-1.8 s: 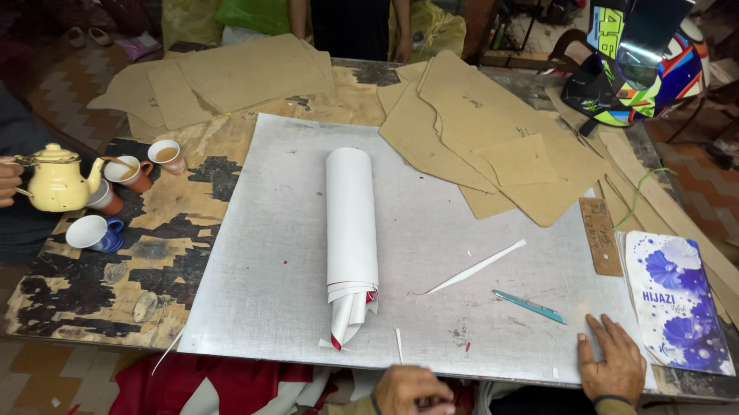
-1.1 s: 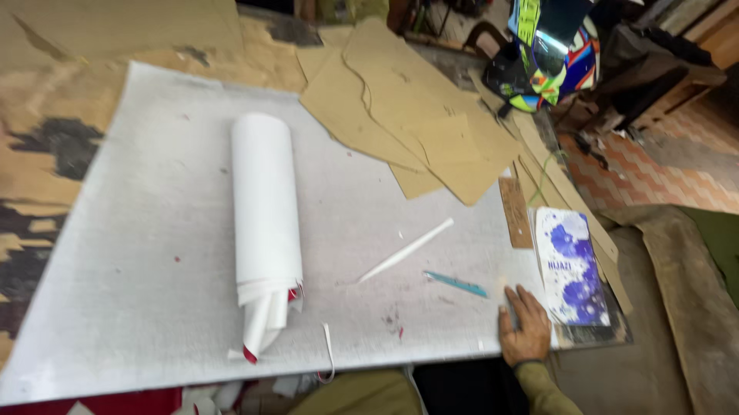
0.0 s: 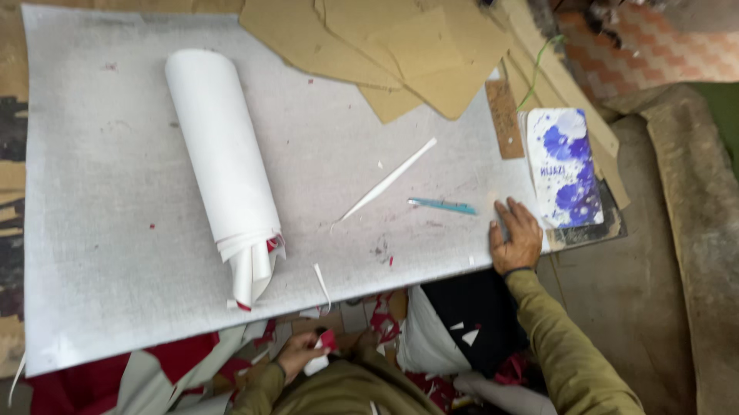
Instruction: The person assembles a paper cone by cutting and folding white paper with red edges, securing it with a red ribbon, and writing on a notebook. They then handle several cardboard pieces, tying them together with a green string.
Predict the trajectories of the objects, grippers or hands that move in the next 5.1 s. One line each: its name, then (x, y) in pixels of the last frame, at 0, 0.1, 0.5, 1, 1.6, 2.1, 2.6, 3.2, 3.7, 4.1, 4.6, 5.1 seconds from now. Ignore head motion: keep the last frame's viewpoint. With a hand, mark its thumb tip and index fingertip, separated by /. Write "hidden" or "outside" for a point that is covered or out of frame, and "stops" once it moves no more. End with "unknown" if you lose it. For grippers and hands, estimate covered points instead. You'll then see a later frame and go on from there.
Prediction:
white scrap piece with red back: (320, 352) (343, 343) (372, 258) (345, 230) (333, 220) (336, 200) (331, 202) (334, 200) (334, 200) (338, 197) (325, 162) (319, 154)
teal utility knife: (443, 206) (443, 206) (443, 206) (443, 206) (443, 206) (445, 186) (321, 168) (372, 208) (383, 212) (426, 181) (433, 181) (433, 181)
notebook with purple floral cover: (563, 167) (563, 167) (563, 167) (563, 167) (563, 167) (563, 167) (563, 167) (563, 167) (563, 167) (563, 167) (555, 180) (595, 141)
left hand: (339, 343)/(326, 342) (358, 345)/(348, 337) (380, 261)/(367, 243) (329, 211)/(329, 207) (320, 204)/(301, 184) (335, 210)/(320, 188) (347, 222)/(331, 201) (367, 254)/(326, 205) (366, 266)/(324, 207) (334, 205)/(310, 171) (317, 168)/(298, 144) (448, 243)/(444, 203)
right hand: (494, 224)/(498, 204) (494, 225)/(497, 206) (494, 229)/(498, 208) (494, 230)/(497, 209) (476, 217)/(486, 199) (444, 200)/(438, 187) (337, 179)/(323, 174) (391, 218)/(373, 215) (401, 221)/(378, 219) (426, 191)/(422, 175) (556, 189)/(583, 184) (589, 164)/(610, 149)

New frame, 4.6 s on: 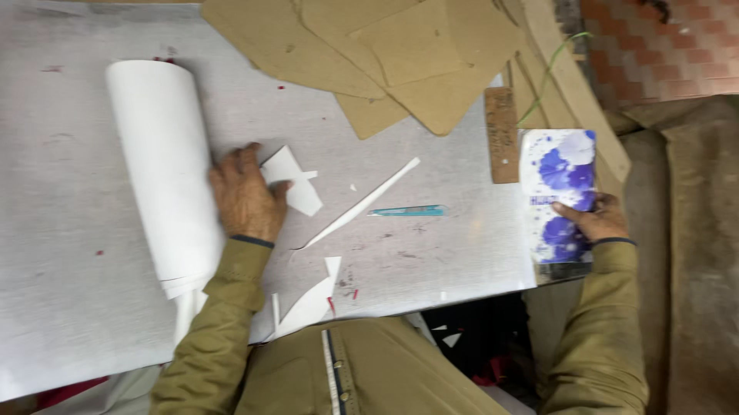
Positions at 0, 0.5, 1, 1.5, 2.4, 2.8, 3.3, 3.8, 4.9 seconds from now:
white scrap piece with red back: (291, 181) (281, 177) (281, 177) (281, 177) (281, 177) (278, 180) (275, 180) (280, 179) (285, 177)
notebook with purple floral cover: (559, 196) (604, 170) (429, 125) (379, 96) (436, 97) (425, 98) stops
silver pen: hidden hidden hidden hidden (435, 120) (420, 116) (300, 168) (305, 170) (323, 181)
left hand: (286, 182)/(265, 156) (422, 276)/(425, 227) (397, 139)/(389, 120) (369, 89)/(367, 89) (375, 99)/(365, 81) (296, 205)/(285, 186) (303, 202)/(264, 171) (311, 207)/(271, 176) (321, 213)/(270, 177)
right hand: (558, 207)/(590, 200) (594, 194)/(621, 179) (429, 197)/(472, 119) (410, 187)/(413, 159) (471, 165)/(489, 160) (431, 142)/(439, 128) (299, 178)/(296, 174) (298, 177)/(300, 176) (312, 188)/(315, 186)

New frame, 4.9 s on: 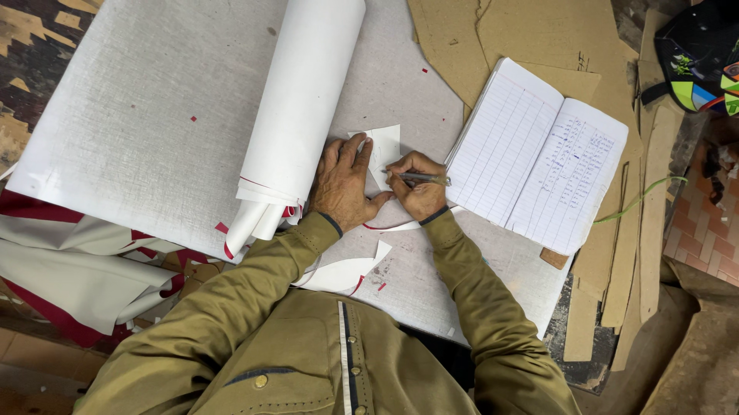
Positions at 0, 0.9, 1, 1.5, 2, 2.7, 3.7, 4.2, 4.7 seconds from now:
thin white and red strip: (402, 226) (402, 226) (402, 226) (402, 226) (412, 226) (383, 272) (386, 274) (408, 282) (410, 273)
silver pen: (418, 176) (433, 169) (431, 166) (517, 258) (532, 256) stops
left hand: (387, 200)/(365, 144) (388, 199)/(365, 143) (387, 195)/(363, 140) outside outside (357, 268)/(367, 253) (290, 260)/(294, 253) (291, 267)/(302, 262) (295, 277)/(307, 267)
right hand: (392, 174)/(397, 174) (401, 164)/(407, 161) (404, 164)/(413, 152) (528, 250)/(522, 238) (431, 228)/(426, 218) (381, 282)/(378, 256) (474, 303)/(472, 293) (521, 300)/(527, 286) (527, 255)/(542, 251)

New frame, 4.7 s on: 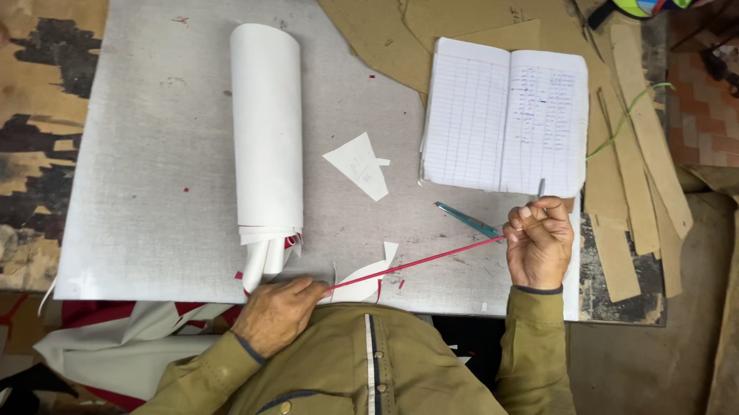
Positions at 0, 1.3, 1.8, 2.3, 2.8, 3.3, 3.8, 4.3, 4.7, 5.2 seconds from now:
roll of white and red sheets: (268, 144) (275, 144) (219, 152) (200, 195) (275, 193) (353, 208) stops
white scrap piece with red back: (359, 164) (359, 164) (358, 156) (402, 169) (377, 225) (295, 110) stops
thin white and red strip: (418, 262) (361, 239) (361, 239) (361, 239) (361, 239) (345, 253) (341, 249) (403, 201) (359, 199) (377, 203)
left hand: (315, 300)/(324, 288) (261, 160)/(255, 156) (209, 181)/(227, 153) (206, 246)/(234, 202) (290, 239)/(301, 200) (323, 285)/(317, 251) (307, 260)/(305, 259) (311, 219)/(327, 192) (347, 215)/(366, 183) (388, 213)/(390, 205)
right hand: (526, 209)/(539, 200) (294, 169)/(312, 140) (344, 160)/(362, 129) (397, 170)/(406, 148) (386, 247)/(388, 211) (384, 277)/(401, 220) (437, 201)/(437, 197) (427, 164)/(419, 162) (381, 192)/(375, 182) (383, 196)/(396, 182)

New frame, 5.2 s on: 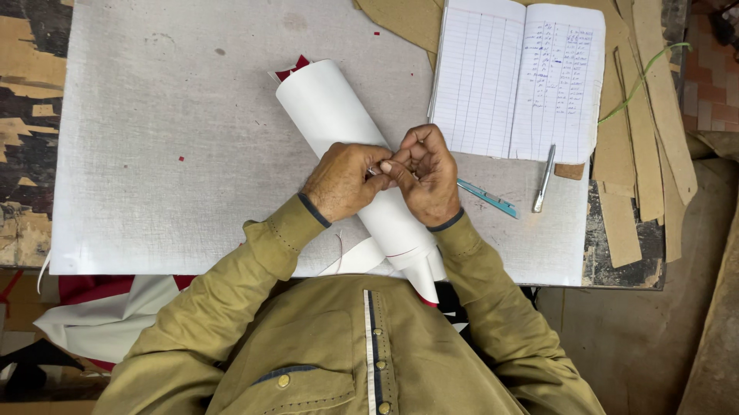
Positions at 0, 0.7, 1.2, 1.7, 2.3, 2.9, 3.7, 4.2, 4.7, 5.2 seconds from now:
thin white and red strip: (383, 169) (379, 172) (378, 176) (360, 165) (371, 179) (367, 181) (386, 170) (377, 172) (370, 181) (386, 171)
left hand: (394, 180)/(396, 172) (371, 163)/(375, 168) (363, 176)/(369, 169) (360, 178)/(360, 176) (361, 181)/(360, 176) (359, 179)/(357, 176) (380, 173)/(370, 140) (379, 176)/(353, 149) (378, 184)/(363, 151) (372, 187)/(358, 155)
right hand: (388, 162)/(403, 147) (374, 188)/(382, 169) (390, 171)/(390, 174) (357, 165)/(360, 146) (385, 189)/(370, 171) (376, 193)/(376, 187) (395, 179)/(396, 172) (386, 169)/(387, 166) (388, 172)/(388, 170) (410, 176)/(408, 152)

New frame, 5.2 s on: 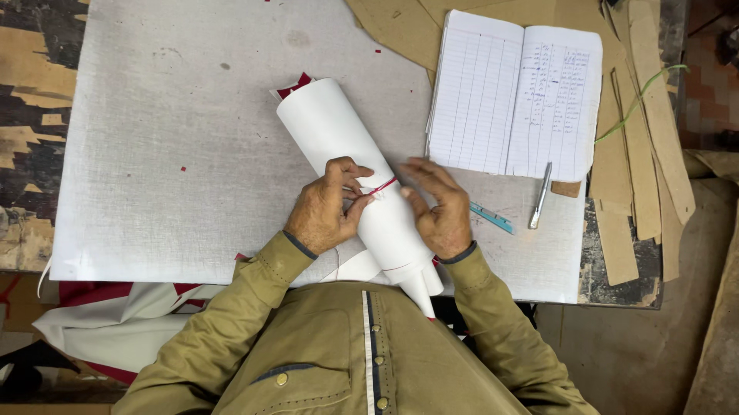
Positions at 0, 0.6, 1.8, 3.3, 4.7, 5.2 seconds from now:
thin white and red strip: (382, 187) (354, 198) (393, 199) (371, 195) (366, 201) (370, 202)
left hand: (369, 201)/(356, 170) (352, 209)/(344, 174) (387, 205)/(393, 199) (368, 210)/(367, 186) (363, 200)/(330, 182) (363, 198)/(332, 190)
right hand: (406, 191)/(405, 168) (404, 179)/(400, 176) (394, 181)/(384, 182) (379, 187)/(377, 185) (372, 210)/(372, 200) (377, 209)/(379, 204)

